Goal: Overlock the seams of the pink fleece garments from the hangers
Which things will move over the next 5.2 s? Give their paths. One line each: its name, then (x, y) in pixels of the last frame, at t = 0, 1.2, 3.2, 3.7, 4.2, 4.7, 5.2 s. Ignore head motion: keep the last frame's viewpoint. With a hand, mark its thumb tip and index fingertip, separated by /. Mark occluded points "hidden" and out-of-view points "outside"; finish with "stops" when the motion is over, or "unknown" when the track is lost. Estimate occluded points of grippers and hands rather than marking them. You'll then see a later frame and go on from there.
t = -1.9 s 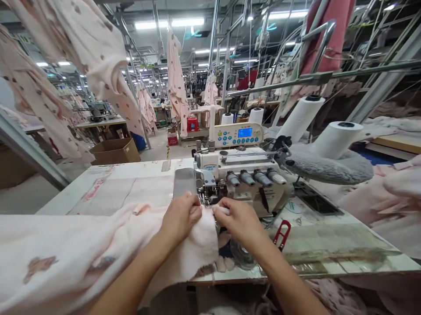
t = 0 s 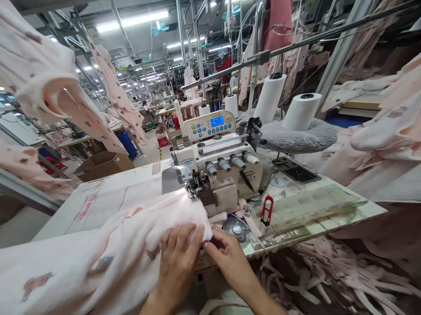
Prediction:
pink fleece garment with bear print: (105, 258) (107, 257) outside outside outside hidden hidden
left hand: (196, 242)/(203, 229) (177, 185)/(176, 184) unknown
right hand: (202, 241)/(201, 249) (208, 216)/(203, 219) unknown

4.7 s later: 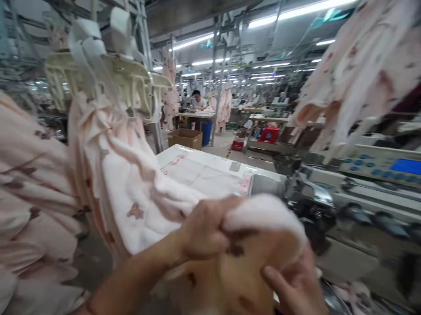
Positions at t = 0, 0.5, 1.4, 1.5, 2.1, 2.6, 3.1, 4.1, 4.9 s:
pink fleece garment with bear print: (158, 210) (185, 221) (204, 198) (204, 200) (212, 204) (205, 203) (206, 201) (211, 203) (219, 205)
left hand: (255, 244)/(262, 209) (212, 167)/(223, 159) (293, 224)/(292, 226) (290, 220)/(290, 223) (286, 214)/(285, 218) (288, 216)/(283, 219) (290, 228)/(284, 226) (287, 212)/(288, 213) (280, 255)/(297, 258)

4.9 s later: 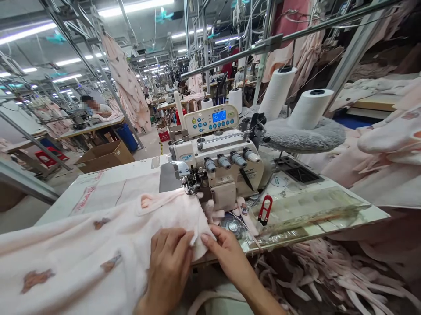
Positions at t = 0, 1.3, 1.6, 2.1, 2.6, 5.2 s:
pink fleece garment with bear print: (99, 258) (95, 248) (97, 256) (106, 253) (86, 257) (127, 273)
left hand: (184, 244)/(194, 234) (175, 198)/(179, 192) (177, 188)/(175, 187) (174, 174)/(172, 174) (159, 171)/(157, 167) outside
right hand: (200, 234)/(194, 235) (212, 230)/(202, 232) (209, 226)/(199, 224) (200, 202)/(196, 202) (191, 244)/(184, 237) outside

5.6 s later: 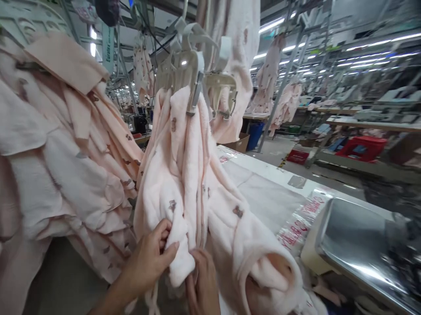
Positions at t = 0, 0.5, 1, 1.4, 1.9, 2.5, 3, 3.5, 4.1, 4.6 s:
pink fleece garment with bear print: (174, 192) (222, 221) (242, 214) (237, 203) (249, 203) (256, 199) (254, 201) (258, 210) (262, 210) (244, 197)
right hand: (189, 270)/(189, 255) (370, 296)/(361, 247) outside outside outside outside outside outside outside outside

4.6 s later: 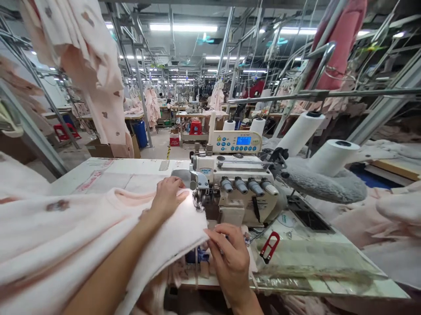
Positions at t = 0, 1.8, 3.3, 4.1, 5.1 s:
pink fleece garment with bear print: (86, 236) outside (9, 282) hidden hidden
pink fleece garment with bear print: hidden hidden hidden outside (88, 248)
left hand: (184, 191)/(183, 190) outside/(21, 296) outside (107, 156)/(101, 166) (192, 213)/(191, 218)

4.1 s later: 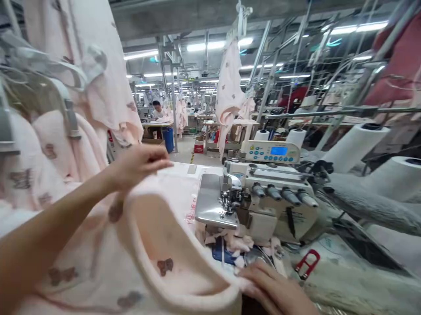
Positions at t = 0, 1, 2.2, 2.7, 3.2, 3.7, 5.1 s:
pink fleece garment with bear print: (112, 254) (148, 215) (154, 210) (161, 208) (161, 212) (157, 221) (154, 218)
left hand: (176, 150)/(166, 157) (224, 208)/(223, 212) (222, 202)/(221, 205) (222, 202)/(221, 204) (224, 226)/(230, 221) (222, 246)/(231, 239) (217, 188)/(217, 188)

